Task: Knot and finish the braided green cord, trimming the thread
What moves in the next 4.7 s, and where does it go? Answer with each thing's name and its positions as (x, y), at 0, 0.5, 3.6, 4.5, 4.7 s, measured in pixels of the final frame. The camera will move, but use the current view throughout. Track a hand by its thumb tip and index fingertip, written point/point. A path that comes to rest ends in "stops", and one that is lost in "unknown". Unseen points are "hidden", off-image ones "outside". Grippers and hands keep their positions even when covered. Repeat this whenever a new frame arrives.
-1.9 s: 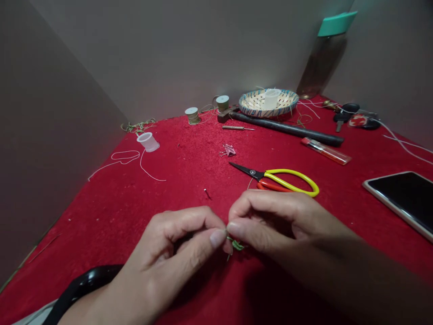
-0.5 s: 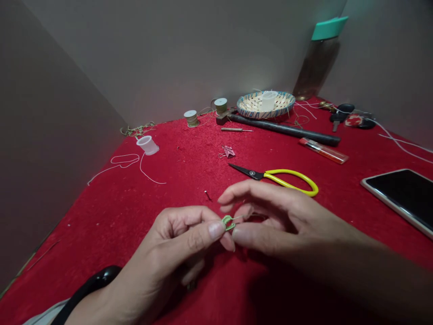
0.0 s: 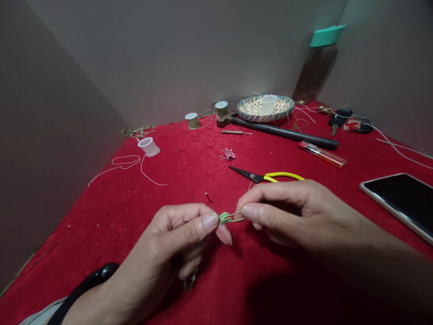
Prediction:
braided green cord: (224, 218) (219, 221) (178, 231) (235, 184) (236, 183)
scissors with yellow and red handles: (268, 178) (268, 178) hidden (287, 235) (300, 223)
left hand: (223, 211)/(228, 247) (229, 215)/(227, 241) (209, 164)/(195, 192) (247, 181)/(247, 206) (247, 178)/(246, 204)

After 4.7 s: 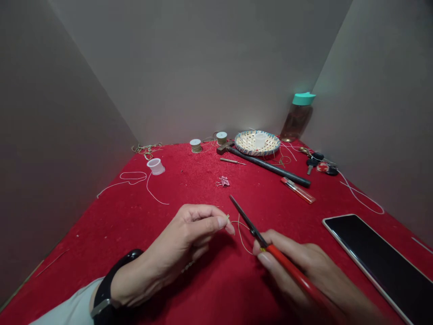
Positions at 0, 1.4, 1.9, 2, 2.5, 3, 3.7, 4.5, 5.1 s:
braided green cord: (227, 218) (219, 275) outside outside outside outside (284, 315) outside (267, 281)
scissors with yellow and red handles: (272, 250) (285, 240) stops
left hand: (235, 216)/(233, 234) (159, 200)/(153, 210) unknown

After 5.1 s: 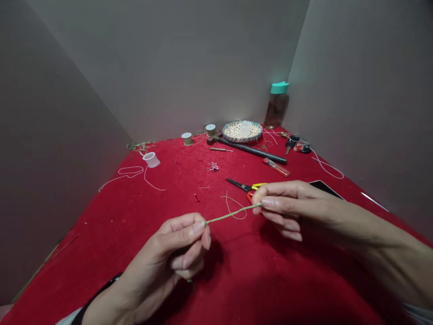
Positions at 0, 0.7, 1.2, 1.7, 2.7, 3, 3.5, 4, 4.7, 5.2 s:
braided green cord: (233, 214) (229, 236) (232, 248) (249, 228) (241, 201) (240, 213) (232, 220) (223, 213) stops
left hand: (212, 225)/(210, 249) (195, 254)/(202, 274) (242, 237)/(236, 251) (251, 237)/(235, 249) (247, 214)/(238, 225) (229, 192)/(231, 205) (231, 191)/(226, 201) (224, 187)/(216, 195) (227, 188)/(222, 201) (229, 183)/(220, 193)
right hand: (254, 201)/(257, 217) (252, 196)/(266, 207) (233, 215)/(246, 217) (254, 186)/(255, 178) (234, 201)/(244, 201) (225, 216)/(242, 218) (220, 220)/(232, 233) (215, 223)/(226, 233) (220, 216)/(225, 237) (217, 225)/(219, 237)

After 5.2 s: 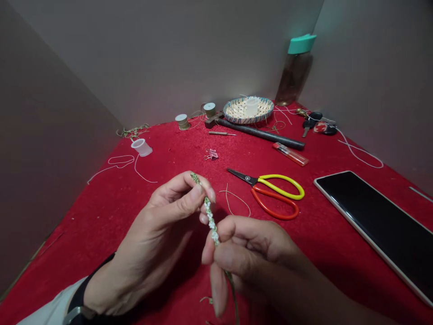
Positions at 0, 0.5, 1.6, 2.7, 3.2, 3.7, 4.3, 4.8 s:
braided green cord: (214, 230) (205, 229) (212, 229) (226, 231) (235, 225) (235, 225) (243, 204) (249, 208)
left hand: (223, 185)/(209, 200) (211, 183)/(194, 199) (226, 192)/(215, 207) (228, 224)/(235, 239) (240, 250)/(236, 271) (237, 248)/(234, 264) (230, 245)/(228, 262) unknown
right hand: (205, 249)/(207, 267) (200, 260)/(208, 277) (200, 251)/(208, 270) (228, 198)/(228, 208) (243, 183)/(249, 196) (249, 176)/(248, 191) (264, 154)/(266, 165) (269, 148)/(263, 153)

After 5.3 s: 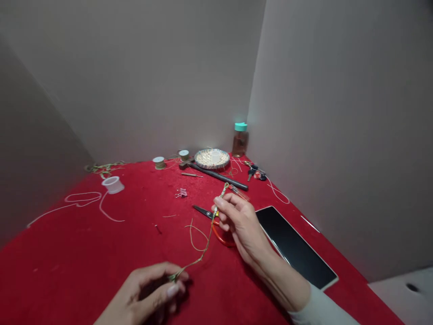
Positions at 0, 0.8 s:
braided green cord: (209, 237) (176, 271)
left hand: (183, 274)/(187, 276) (176, 282)/(166, 309)
right hand: (212, 196)/(211, 203) (174, 255)/(181, 267)

